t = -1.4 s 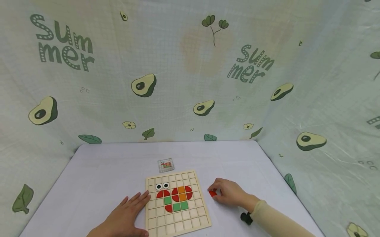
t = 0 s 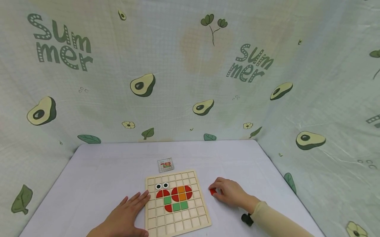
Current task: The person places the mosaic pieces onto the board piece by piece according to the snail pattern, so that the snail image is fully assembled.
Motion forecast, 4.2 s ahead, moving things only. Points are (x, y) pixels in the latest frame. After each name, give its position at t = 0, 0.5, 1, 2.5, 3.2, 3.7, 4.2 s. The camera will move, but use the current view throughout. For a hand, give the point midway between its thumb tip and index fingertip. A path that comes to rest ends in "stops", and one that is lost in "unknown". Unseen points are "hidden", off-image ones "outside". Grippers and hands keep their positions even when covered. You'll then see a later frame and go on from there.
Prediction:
red mosaic piece: (213, 192) (213, 190) (212, 191) (191, 203) stops
right hand: (212, 195) (213, 194) (212, 194) (190, 207) stops

